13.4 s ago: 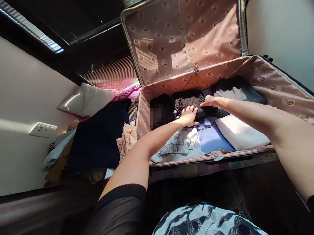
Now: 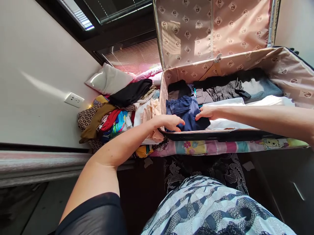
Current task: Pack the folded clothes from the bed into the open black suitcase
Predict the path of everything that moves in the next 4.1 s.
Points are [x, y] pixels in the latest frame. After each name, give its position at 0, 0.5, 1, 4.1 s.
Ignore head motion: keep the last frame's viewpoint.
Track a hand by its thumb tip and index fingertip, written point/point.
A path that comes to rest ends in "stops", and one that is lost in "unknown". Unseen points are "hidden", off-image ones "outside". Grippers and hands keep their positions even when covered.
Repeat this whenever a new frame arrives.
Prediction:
folded navy blue garment: [186, 113] [187, 115] [191, 115] [186, 123]
folded black garment: [132, 93] [132, 93] [132, 93] [245, 87]
left hand: [178, 132]/[185, 126] [175, 136]/[177, 136] [176, 119]/[174, 120] [235, 85]/[220, 79]

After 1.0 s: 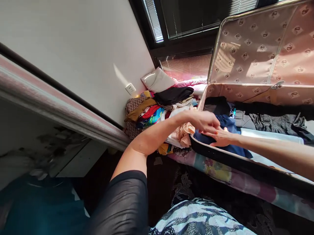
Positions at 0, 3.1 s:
folded navy blue garment: [223, 134] [213, 139]
folded black garment: [173, 96] [308, 125]
left hand: [211, 132]/[209, 132] [292, 119]/[270, 107]
right hand: [209, 146]/[204, 135] outside

